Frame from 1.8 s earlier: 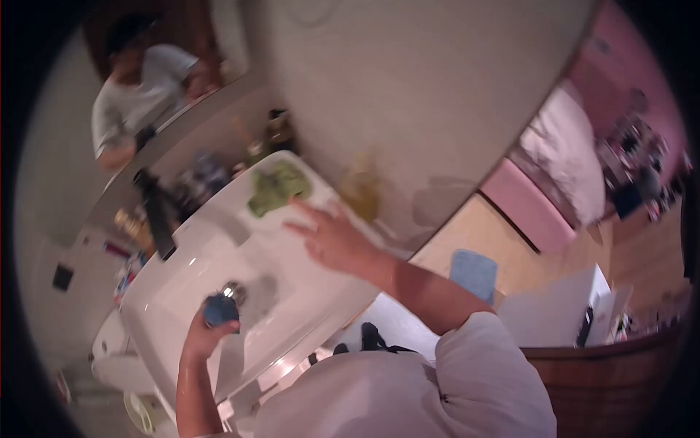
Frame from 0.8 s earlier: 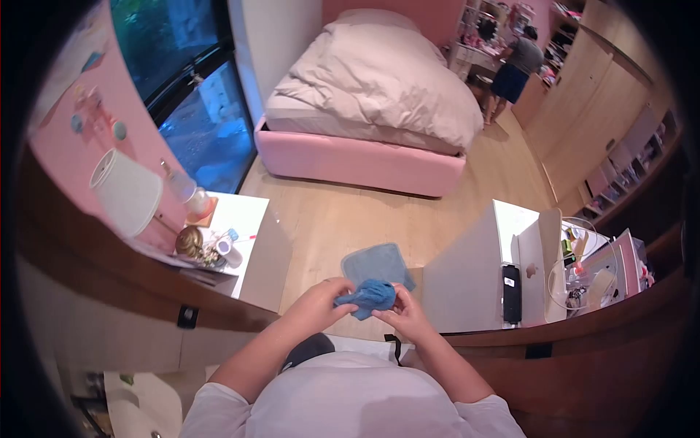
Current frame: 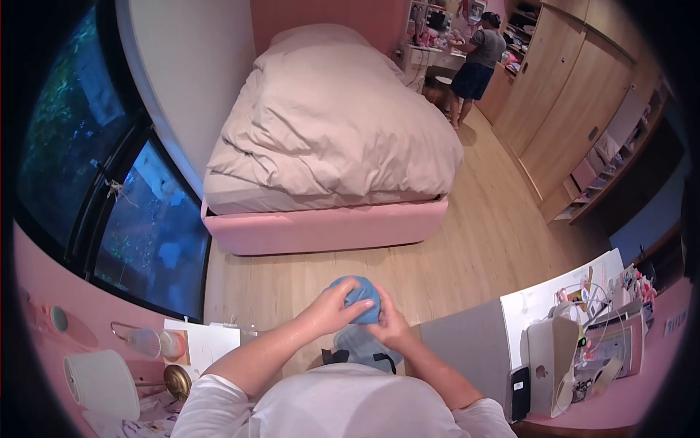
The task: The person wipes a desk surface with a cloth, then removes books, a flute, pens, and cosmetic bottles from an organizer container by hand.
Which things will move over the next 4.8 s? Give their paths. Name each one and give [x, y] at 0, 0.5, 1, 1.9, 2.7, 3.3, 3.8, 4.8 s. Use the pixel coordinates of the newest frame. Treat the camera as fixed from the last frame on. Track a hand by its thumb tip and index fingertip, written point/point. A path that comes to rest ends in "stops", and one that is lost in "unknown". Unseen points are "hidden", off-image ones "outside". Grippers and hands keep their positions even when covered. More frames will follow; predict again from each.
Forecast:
blue cleaning cloth: [359, 299] [428, 231] [493, 179] [524, 191] [585, 218] [611, 214] [631, 222] [633, 230]
left hand: [369, 304]/[358, 296] [431, 227]/[430, 223] [484, 146]/[491, 165] [536, 190]/[538, 195] [571, 178]/[569, 178] [492, 175]/[488, 175] [580, 210]/[578, 212] [655, 232]/[658, 233]
right hand: [364, 324]/[374, 288] [427, 246]/[432, 226] [515, 182]/[511, 176] [533, 189]/[531, 187] [597, 215]/[596, 212] [618, 216]/[615, 215] [636, 224]/[632, 222] [633, 232]/[635, 232]

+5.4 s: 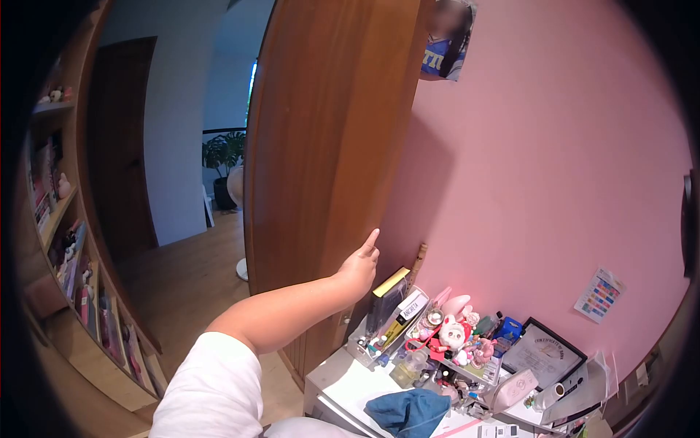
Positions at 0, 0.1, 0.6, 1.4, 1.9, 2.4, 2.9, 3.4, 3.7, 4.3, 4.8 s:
blue cleaning cloth: [409, 413] [411, 411] [400, 409] [411, 406] [410, 412] [411, 408] [411, 411] [364, 412] [348, 406] [356, 380] [357, 377]
brown wooden door: [325, 175] [326, 174] [305, 179] [282, 197] [267, 192] stops
left hand: [356, 280]/[358, 267] [354, 281]/[355, 267] [324, 284]/[325, 275] [317, 313]/[316, 312] [320, 324]/[328, 319] [324, 373]/[333, 367] [378, 409]/[385, 398] [394, 384]/[395, 384] [395, 413]/[397, 403] [338, 359]/[362, 373] [357, 367]/[364, 359]
right hand: [392, 391]/[399, 387] [393, 390]/[400, 387] [381, 395]/[387, 390] [397, 386]/[401, 381] [404, 383]/[408, 378] [401, 389]/[405, 384] [385, 388]/[387, 382] [349, 399]/[351, 394] [354, 386]/[356, 381] [335, 371]/[341, 362] [347, 358]/[347, 351]

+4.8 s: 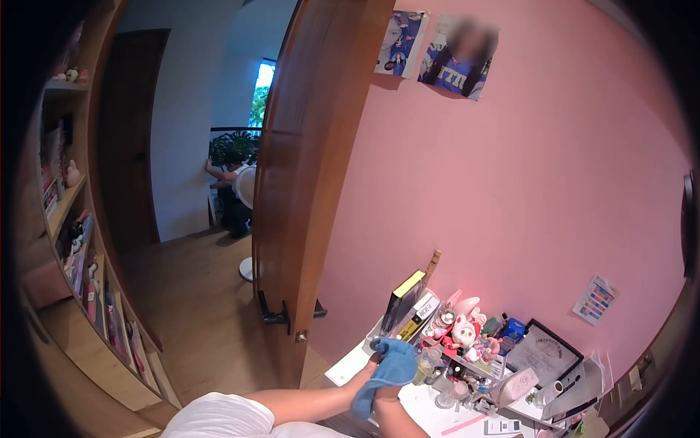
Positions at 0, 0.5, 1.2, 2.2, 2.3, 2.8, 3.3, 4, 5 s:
blue cleaning cloth: [388, 370] [379, 381] [419, 415] [364, 381] [357, 376] [389, 393] [363, 384] [375, 400] [367, 383]
left hand: [387, 361]/[390, 354] [377, 366]/[384, 367] [343, 377]/[347, 374] [337, 351]/[339, 356] [338, 346]/[342, 353] [356, 348]/[352, 346] [358, 351]/[356, 348] [353, 347]/[352, 344] [351, 346]/[351, 347]
right hand: [383, 351]/[381, 345] [363, 370]/[370, 354] [412, 411]/[418, 403] [352, 387]/[355, 375] [343, 376]/[348, 364] [371, 399]/[381, 388] [348, 386]/[352, 375] [354, 402]/[354, 389] [354, 374]/[367, 364]

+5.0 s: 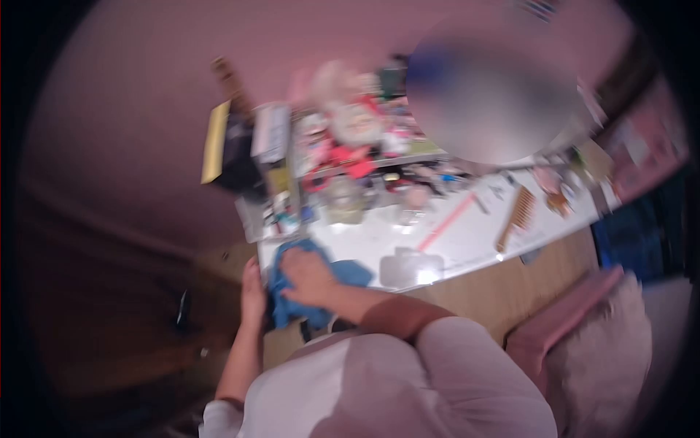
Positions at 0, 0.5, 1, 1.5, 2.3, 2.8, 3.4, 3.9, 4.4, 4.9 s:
blue cleaning cloth: [308, 283] [310, 282] [340, 290] [283, 288] stops
brown wooden door: [115, 296] [115, 296] [115, 296] [115, 296] [100, 355] [93, 354] [89, 325] stops
white organizer bin with books and flute: [260, 175] [260, 175] [265, 180] [267, 180] [264, 179] [266, 173] [261, 171] [260, 182] [257, 194] [260, 216]
left hand: [251, 268]/[255, 258] [252, 266]/[255, 259] [260, 228]/[250, 218] [256, 221]/[255, 206] [277, 328]/[263, 315] [265, 336]/[256, 327] [245, 210]/[248, 190] [244, 164]/[264, 172] [236, 167]/[255, 170] [238, 185]/[261, 183]
right hand: [287, 292]/[286, 266] [298, 282]/[290, 257] [349, 252]/[344, 257] [298, 254]/[312, 221] [279, 234]/[287, 222] [285, 229]/[288, 219] [290, 233]/[289, 213] [289, 244]/[299, 222] [292, 256]/[297, 229] [311, 266]/[308, 237]

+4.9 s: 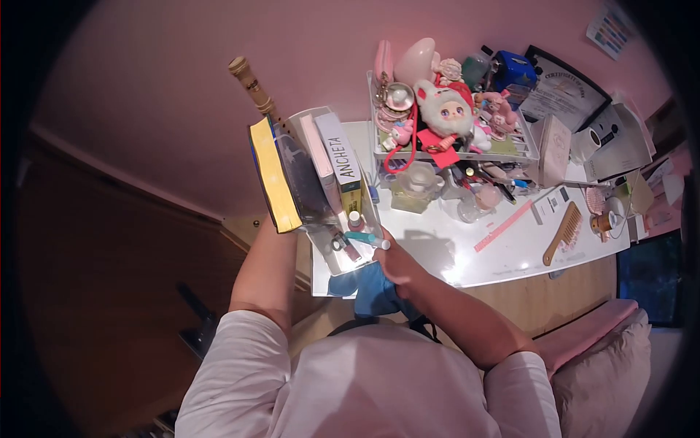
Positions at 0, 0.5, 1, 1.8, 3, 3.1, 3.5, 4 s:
blue cleaning cloth: [372, 291] [372, 291] [463, 271] [498, 277] stops
white organizer bin with books and flute: [325, 192] [339, 225] [337, 226] [332, 222] stops
small blue-purple cosmetic bottle: [373, 191] [373, 191] [373, 191] [371, 190] [448, 223] [429, 237] [381, 259] [372, 268]
left hand: [296, 153]/[322, 155] [319, 178]/[355, 175] [298, 193]/[324, 185] [290, 194]/[311, 187] [302, 194]/[319, 187] stops
right hand: [374, 254]/[371, 221] [404, 270]/[392, 240] [437, 235]/[431, 218] [380, 216]/[363, 195] [441, 243]/[449, 212] [430, 257]/[431, 228] [393, 266]/[385, 254] [397, 265]/[391, 251]

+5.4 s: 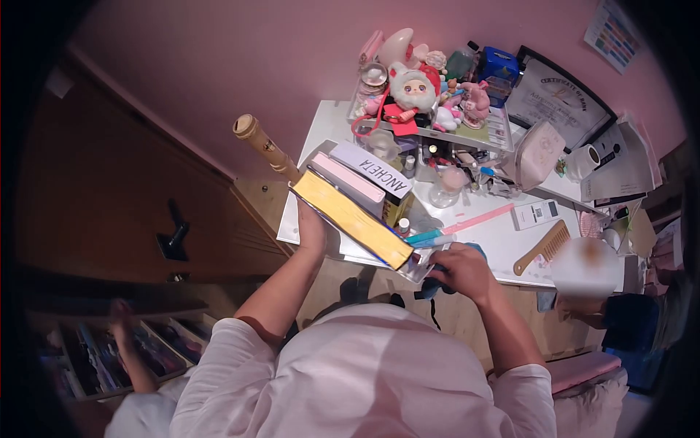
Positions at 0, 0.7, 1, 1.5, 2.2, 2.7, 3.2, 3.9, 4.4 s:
blue cleaning cloth: [454, 268] [496, 284] [426, 340] [200, 289] [286, 167] [311, 118] [307, 115] [291, 135] [254, 174]
white organizer bin with books and flute: [366, 210] [420, 210] [423, 218] stops
left hand: [305, 195]/[315, 187] [337, 210]/[351, 206] [340, 259]/[340, 257] [258, 259]/[248, 246] [335, 167]/[334, 148] [353, 117]/[359, 106] [345, 112]/[342, 101] [324, 131]/[318, 120] [288, 161]/[288, 151]
right hand: [433, 275]/[436, 264] [495, 272]/[501, 255] [462, 349]/[455, 343] [328, 314]/[307, 287] [332, 256]/[322, 248] [320, 243]/[311, 236] [316, 241]/[311, 234] [316, 242]/[311, 235] [320, 245]/[315, 241]

